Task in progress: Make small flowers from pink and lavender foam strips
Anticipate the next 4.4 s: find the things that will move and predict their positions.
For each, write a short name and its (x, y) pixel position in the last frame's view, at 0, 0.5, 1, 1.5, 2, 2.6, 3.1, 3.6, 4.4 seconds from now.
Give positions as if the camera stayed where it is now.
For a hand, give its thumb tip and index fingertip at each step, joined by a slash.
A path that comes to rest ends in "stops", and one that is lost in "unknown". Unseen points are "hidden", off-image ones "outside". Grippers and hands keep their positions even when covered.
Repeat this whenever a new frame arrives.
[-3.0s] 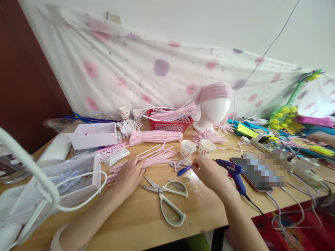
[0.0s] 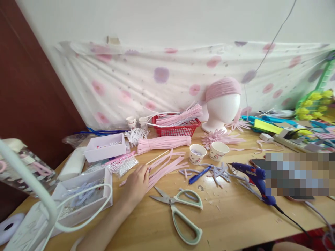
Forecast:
thin wooden stick: (157, 158) (157, 158) (157, 158) (157, 152) (185, 196) (170, 161) (173, 185) (163, 162) (162, 166)
single pink fuzzy strip: hidden hidden hidden hidden (171, 191) (165, 172) (172, 178) (165, 171) (165, 173)
left hand: (146, 170)/(152, 171) (159, 180)/(167, 176) (142, 162)/(144, 162) (144, 158)/(146, 160) (170, 198)/(166, 197) (162, 172)/(164, 174) (162, 184)/(164, 188) (154, 169)/(162, 162) (155, 172)/(167, 164)

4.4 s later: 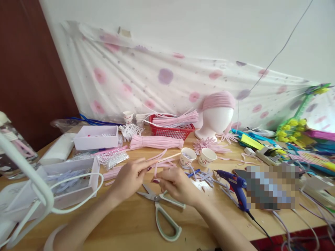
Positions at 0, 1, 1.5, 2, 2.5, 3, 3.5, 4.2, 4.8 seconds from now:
thin wooden stick: (156, 162) (153, 157) (155, 165) (160, 164) (166, 163) (163, 170) (162, 172) (159, 174) (157, 175)
single pink fuzzy strip: (156, 170) (156, 163) (153, 165) (160, 166) (163, 165) (160, 170) (159, 171) (158, 172) (159, 174)
left hand: (146, 168)/(159, 162) (146, 164)/(153, 157) (149, 169)/(155, 162) (150, 171)/(153, 165) (152, 163)/(147, 154) (154, 173)/(156, 169) (156, 178)/(158, 168) (158, 182)/(160, 169) (157, 179)/(153, 174)
right hand: (158, 178)/(157, 189) (161, 172)/(162, 179) (169, 168)/(166, 174) (162, 165)/(160, 176) (170, 158)/(169, 172) (166, 162)/(166, 177) (166, 162)/(165, 179) (167, 161)/(166, 179) (165, 161)/(169, 176)

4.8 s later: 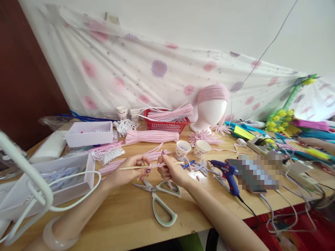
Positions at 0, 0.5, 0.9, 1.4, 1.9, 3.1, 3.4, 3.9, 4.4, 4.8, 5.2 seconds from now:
thin wooden stick: (152, 166) (152, 166) (153, 160) (155, 164) (150, 161) (144, 165) (150, 163) (149, 160) (149, 158) (151, 160) (154, 157)
single pink fuzzy strip: (154, 166) (156, 165) (154, 160) (155, 164) (154, 160) (155, 161) (156, 161) (154, 159) (152, 159) (153, 161) (154, 158)
left hand: (153, 171)/(149, 166) (153, 165)/(150, 173) (149, 162)/(147, 169) (149, 164)/(146, 171) (151, 162)/(147, 169) (152, 165)/(156, 159) (153, 165)/(157, 159) (152, 162)/(150, 164) (150, 162)/(155, 166) (154, 164)/(139, 182) (156, 162)/(151, 177)
right hand: (159, 153)/(165, 168) (161, 154)/(169, 170) (163, 162)/(165, 166) (165, 164)/(163, 169) (159, 165)/(154, 159) (165, 154)/(157, 158) (165, 154)/(156, 153) (161, 156)/(160, 167) (159, 158)/(160, 174) (158, 163)/(155, 160) (162, 157)/(162, 159)

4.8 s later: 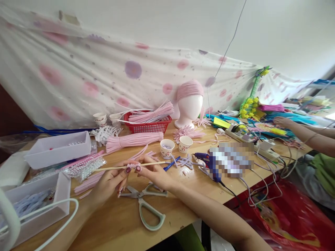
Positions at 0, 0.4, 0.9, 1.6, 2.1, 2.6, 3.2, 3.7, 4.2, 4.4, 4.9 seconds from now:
thin wooden stick: (131, 166) (134, 162) (131, 162) (133, 163) (131, 167) (133, 164) (130, 169) (130, 170) (130, 172) stops
single pink fuzzy strip: (133, 166) (134, 163) (136, 162) (138, 161) (138, 163) (134, 165) (135, 168) (135, 170) (134, 172) stops
left hand: (134, 169)/(121, 191) (135, 167)/(133, 183) (132, 166)/(130, 166) (132, 166)/(132, 186) (135, 171)/(137, 173) (130, 169)/(134, 166) (131, 171)/(132, 173) (131, 170)/(124, 170) (132, 172)/(127, 171) (132, 175)/(130, 171) (134, 176)/(138, 172)
right hand: (137, 168)/(136, 165) (141, 160)/(144, 162) (142, 157)/(146, 165) (146, 155)/(148, 166) (144, 155)/(147, 168) (139, 166)/(143, 172) (144, 167)/(143, 173) (147, 170)/(142, 175) (148, 171)/(144, 175) stops

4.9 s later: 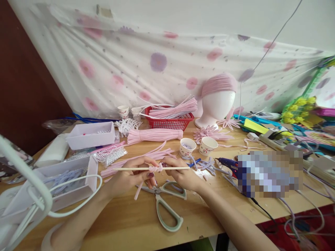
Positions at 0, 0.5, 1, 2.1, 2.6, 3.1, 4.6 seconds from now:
thin wooden stick: (153, 169) (152, 160) (151, 164) (157, 168) (157, 164) (155, 159) (150, 165)
single pink fuzzy strip: (155, 169) (154, 162) (157, 163) (160, 170) (157, 165) (158, 159) (161, 166)
left hand: (156, 174)/(158, 169) (151, 161)/(153, 160) (158, 169)/(153, 171) (157, 173)/(164, 173) (158, 168)/(158, 165) (153, 161)/(152, 159) (152, 170)/(154, 176)
right hand: (166, 169)/(166, 174) (159, 167)/(157, 179) (165, 156)/(167, 169) (166, 166)/(166, 173) (162, 167)/(158, 166) (167, 156)/(165, 168) (166, 158)/(161, 172)

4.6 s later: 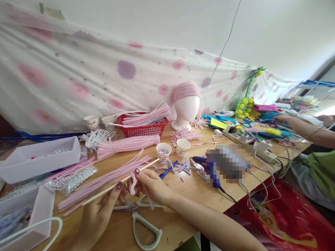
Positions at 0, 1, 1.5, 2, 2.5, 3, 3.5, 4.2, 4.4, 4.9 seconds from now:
thin wooden stick: (122, 181) (127, 174) (120, 167) (126, 169) stops
single pink fuzzy strip: (133, 180) (144, 165) (151, 161) (134, 184) (130, 190) (128, 188) (128, 183) (130, 181) stops
left hand: (124, 187)/(127, 192) (119, 182)/(123, 179) (114, 170)/(110, 169) (129, 188)/(137, 177) (131, 188)/(135, 188) (124, 184)/(125, 186) (125, 179)/(124, 178) (125, 181)/(124, 178) (128, 181)/(126, 179) (129, 185)/(130, 179)
right hand: (137, 171)/(135, 186) (138, 164)/(146, 173) (148, 155)/(152, 163) (133, 180)/(138, 193) (128, 186)/(135, 199) (139, 166)/(137, 176) (131, 189)/(134, 194) (135, 185)/(143, 193) (135, 185)/(141, 194) (136, 187)/(135, 192)

